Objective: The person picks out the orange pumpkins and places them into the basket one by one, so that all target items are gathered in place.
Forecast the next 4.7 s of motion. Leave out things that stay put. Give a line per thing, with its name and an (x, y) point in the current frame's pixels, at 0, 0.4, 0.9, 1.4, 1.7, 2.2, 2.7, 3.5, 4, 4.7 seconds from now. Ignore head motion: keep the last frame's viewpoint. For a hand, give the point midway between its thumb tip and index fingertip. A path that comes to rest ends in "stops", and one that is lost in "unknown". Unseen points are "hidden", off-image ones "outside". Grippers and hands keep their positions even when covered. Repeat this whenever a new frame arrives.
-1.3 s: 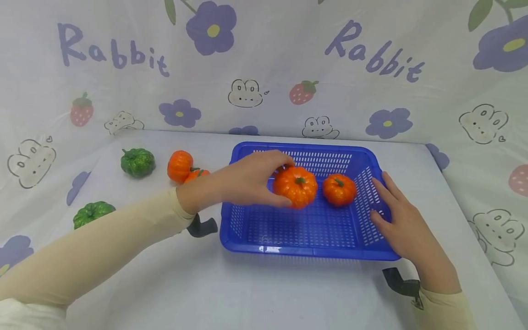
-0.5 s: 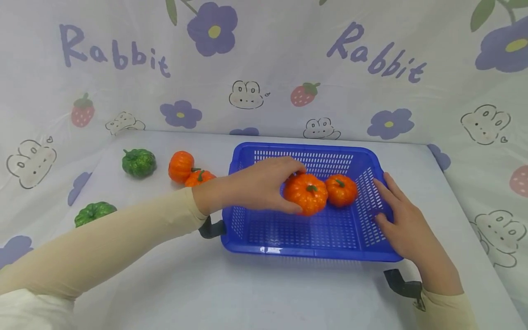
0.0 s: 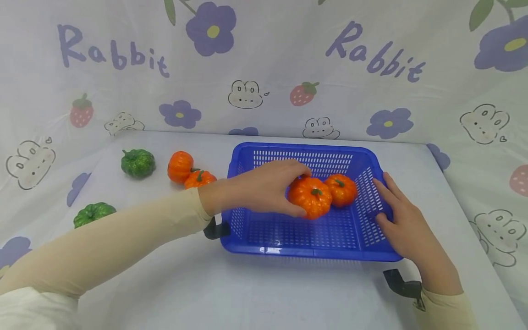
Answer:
orange pumpkin: (310, 198) (314, 198) (323, 199) (329, 208) (331, 212) (339, 219) (343, 223) (350, 233) (352, 235) (345, 237)
left hand: (310, 193) (313, 194) (321, 194) (327, 202) (329, 205) (335, 211) (339, 216) (344, 222) (345, 224) (333, 186)

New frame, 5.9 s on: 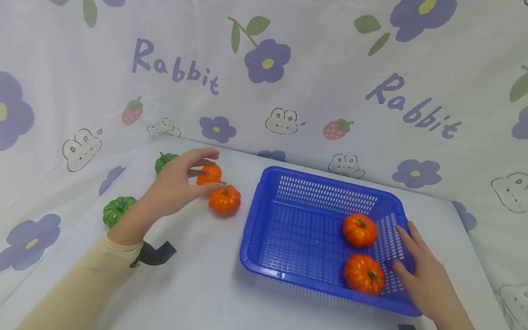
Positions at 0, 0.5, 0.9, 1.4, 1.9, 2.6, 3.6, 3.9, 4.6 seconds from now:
orange pumpkin: (210, 175) (210, 175) (210, 175) (210, 175) (209, 175) (201, 171) (189, 177) stops
left hand: (229, 169) (222, 183) (224, 190) (225, 191) (226, 192) (220, 187) (226, 193) (229, 194) (230, 195)

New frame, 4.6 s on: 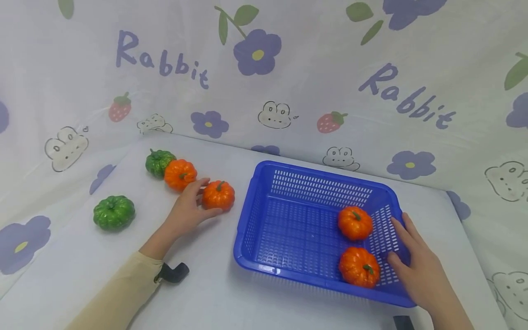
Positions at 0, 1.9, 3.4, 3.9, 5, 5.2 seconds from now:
orange pumpkin: (219, 196) (218, 194) (222, 172) (228, 169) (249, 171) (251, 171)
left hand: (224, 191) (224, 189) (227, 170) (233, 167) (251, 168) (254, 170)

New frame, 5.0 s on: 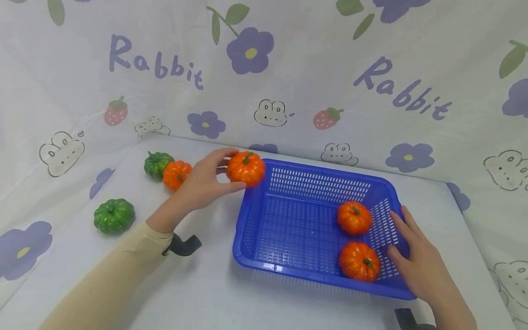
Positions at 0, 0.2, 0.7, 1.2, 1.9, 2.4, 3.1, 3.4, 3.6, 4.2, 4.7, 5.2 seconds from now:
orange pumpkin: (246, 170) (249, 170) (257, 171) (264, 172) (273, 174) (280, 178) (286, 187) (288, 189) (289, 189) (293, 192) (292, 197) (289, 201)
left hand: (249, 167) (251, 169) (258, 168) (265, 169) (274, 171) (279, 175) (287, 185) (288, 186) (289, 187) (294, 189) (293, 194) (290, 200)

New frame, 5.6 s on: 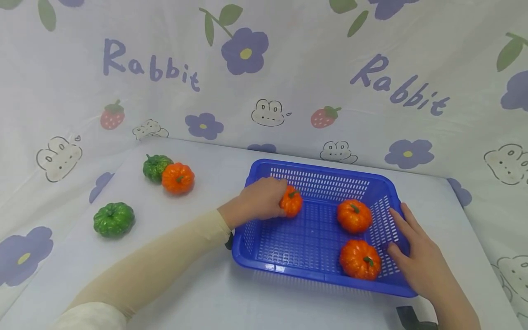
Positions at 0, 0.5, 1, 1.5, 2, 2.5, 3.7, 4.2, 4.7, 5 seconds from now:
left hand: (289, 202) (287, 203) (287, 202) (291, 191) (249, 168) (214, 175) (185, 174) (185, 177) stops

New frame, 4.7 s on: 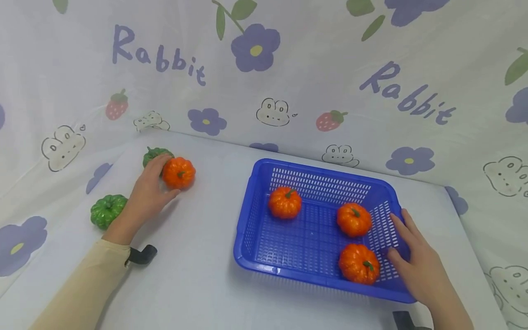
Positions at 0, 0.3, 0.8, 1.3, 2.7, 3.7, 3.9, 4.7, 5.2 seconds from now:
orange pumpkin: (178, 173) (178, 174) (185, 178) (192, 184) (198, 180) (206, 178) (209, 177) (223, 178) (230, 181)
left hand: (188, 173) (189, 173) (194, 178) (200, 183) (206, 179) (212, 177) (215, 176) (228, 177) (236, 180)

